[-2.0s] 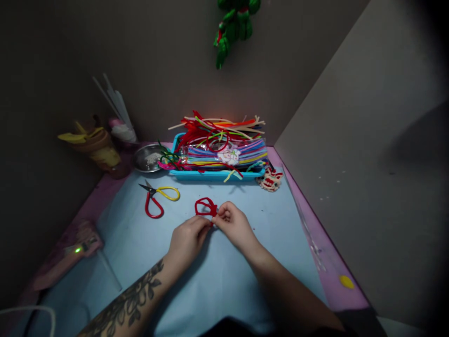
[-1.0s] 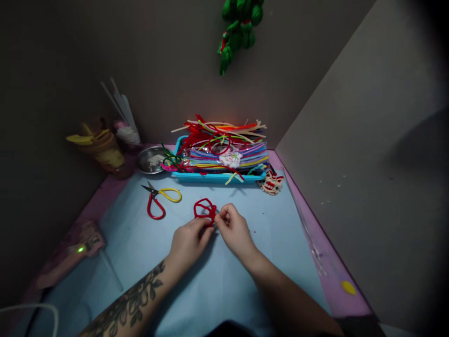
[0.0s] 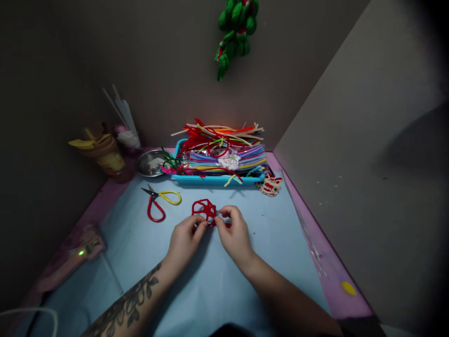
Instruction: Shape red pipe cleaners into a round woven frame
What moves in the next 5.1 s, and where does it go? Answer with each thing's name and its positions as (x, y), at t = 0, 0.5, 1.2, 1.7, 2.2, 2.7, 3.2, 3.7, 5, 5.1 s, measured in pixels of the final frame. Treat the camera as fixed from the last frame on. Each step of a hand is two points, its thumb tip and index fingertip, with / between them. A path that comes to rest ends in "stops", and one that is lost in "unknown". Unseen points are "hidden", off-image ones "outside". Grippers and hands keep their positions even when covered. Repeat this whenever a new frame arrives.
left hand: (206, 223)/(207, 225) (207, 224)/(209, 227) (206, 218)/(201, 208) (203, 217)/(204, 210) (204, 220)/(206, 206) (198, 216)/(200, 204) (206, 219)/(211, 214) (204, 217)/(208, 211) (199, 212)/(196, 204) (199, 213)/(198, 207)
right hand: (218, 217)/(219, 215) (216, 219)/(213, 220) (222, 214)/(219, 217) (227, 212)/(220, 205) (223, 212)/(219, 205) (214, 224)/(211, 214) (215, 218)/(213, 215) (216, 219)/(213, 214) (218, 219)/(218, 217) (216, 220)/(216, 218)

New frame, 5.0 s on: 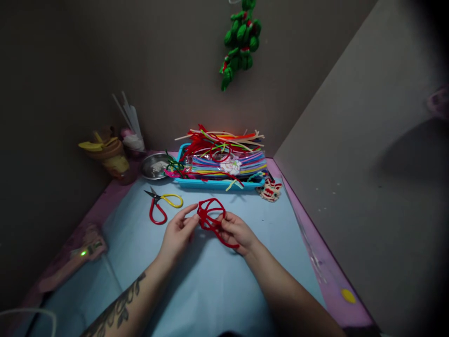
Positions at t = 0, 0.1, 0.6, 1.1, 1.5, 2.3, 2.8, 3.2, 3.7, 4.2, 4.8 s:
round red pipe cleaner frame: (210, 214) (210, 215) (199, 211) (203, 210) (205, 211) (210, 226) (203, 216) (198, 209) (202, 216) (202, 215) (208, 219)
left hand: (201, 215)/(198, 207) (202, 216)/(200, 210) (197, 213)/(191, 213) (203, 218)/(195, 213) (206, 219)/(197, 218) (209, 231)/(209, 225) (204, 223)/(200, 217) (199, 217)/(193, 212) (203, 221)/(200, 217) (204, 222)/(200, 219) (209, 228)/(207, 223)
right hand: (220, 222)/(219, 221) (218, 223)/(217, 222) (219, 218)/(219, 216) (217, 223)/(213, 222) (220, 221)/(217, 222) (221, 221)/(216, 221) (223, 220)/(221, 221) (215, 229)/(213, 231) (226, 220)/(220, 217) stops

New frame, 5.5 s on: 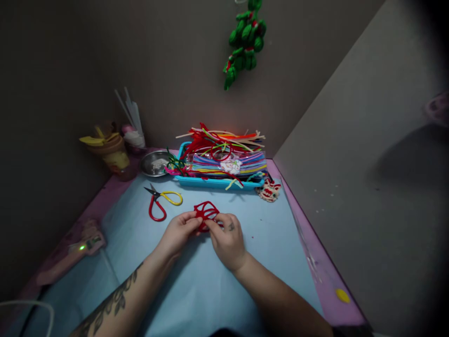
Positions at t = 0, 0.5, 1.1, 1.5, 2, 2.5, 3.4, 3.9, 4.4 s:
left hand: (207, 219)/(205, 220) (206, 216)/(203, 215) (207, 219)/(203, 217) (206, 217)/(202, 214) (207, 219)/(204, 215) (207, 220)/(202, 217) (207, 219)/(199, 208) (207, 222)/(199, 209) (207, 221)/(201, 203)
right hand: (213, 224)/(205, 221) (216, 225)/(209, 223) (211, 226)/(209, 227) (212, 228)/(204, 228) (212, 225)/(213, 228) (213, 220)/(213, 221) (222, 215)/(219, 215) (211, 221)/(213, 226) (213, 219)/(212, 223)

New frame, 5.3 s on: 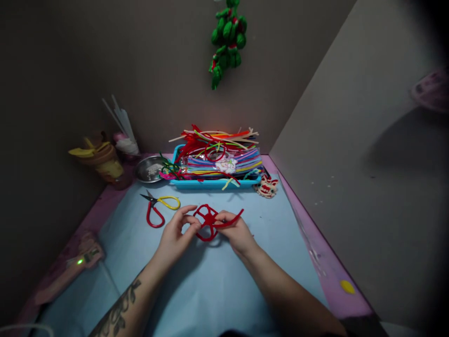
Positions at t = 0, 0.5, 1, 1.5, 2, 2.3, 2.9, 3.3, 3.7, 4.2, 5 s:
short red pipe cleaner piece: hidden hidden hidden (226, 222) (235, 215) (247, 220) (240, 207) stops
left hand: (200, 223)/(197, 208) (199, 223)/(190, 199) (199, 220)/(196, 211) (189, 221)/(194, 214) (195, 225)/(197, 221) (198, 231)/(202, 226) (197, 229)/(197, 224) (195, 224)/(197, 228) (197, 221)/(196, 231) (200, 221)/(194, 214) (203, 220)/(199, 215)
right hand: (213, 224)/(214, 224) (214, 223)/(215, 222) (217, 220)/(215, 217) (220, 224)/(214, 222) (238, 217)/(233, 218) (220, 234)/(214, 229) (220, 227)/(214, 227) (219, 226)/(213, 216) (219, 221)/(215, 220) (220, 220)/(214, 218) (208, 226)/(206, 225)

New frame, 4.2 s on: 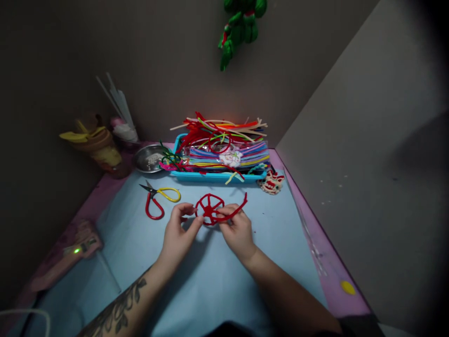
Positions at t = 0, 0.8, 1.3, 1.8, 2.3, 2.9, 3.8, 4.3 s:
round red pipe cleaner frame: (210, 210) (205, 209) (206, 210) (207, 215) (205, 216) (208, 221) (205, 212) (205, 212)
left hand: (201, 216)/(194, 208) (204, 216)/(200, 209) (207, 216)/(203, 215) (209, 220)/(205, 217) (210, 222)/(204, 216) (211, 225)/(205, 219) (207, 223)/(204, 217) (208, 224)/(208, 218)
right hand: (222, 215)/(216, 213) (209, 220)/(207, 220) (210, 219)/(207, 218) (213, 217)/(213, 221) (215, 214)/(213, 215) (227, 212)/(220, 210) (209, 225)/(212, 221) (211, 227)/(216, 220)

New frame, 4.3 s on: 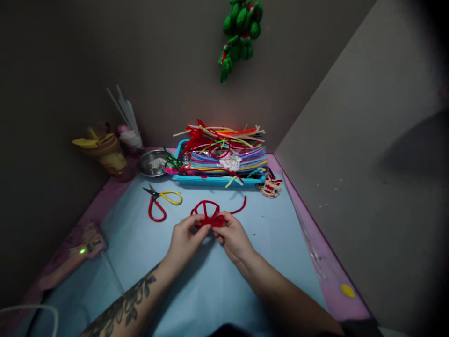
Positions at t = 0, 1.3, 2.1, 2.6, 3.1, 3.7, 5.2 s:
round red pipe cleaner frame: (206, 214) (209, 220) (208, 218) (208, 221) (209, 219) (209, 218) (211, 224)
left hand: (209, 225)/(209, 220) (211, 224)/(205, 218) (208, 223)/(204, 214) (207, 222)/(201, 215) (208, 222)/(202, 216) (207, 222)/(204, 213) (215, 229)/(209, 213)
right hand: (212, 228)/(217, 222) (217, 221)/(210, 219) (214, 220)/(210, 220) (212, 222)/(210, 219) (212, 221)/(211, 221) (212, 221)/(211, 224) (219, 213)/(220, 217)

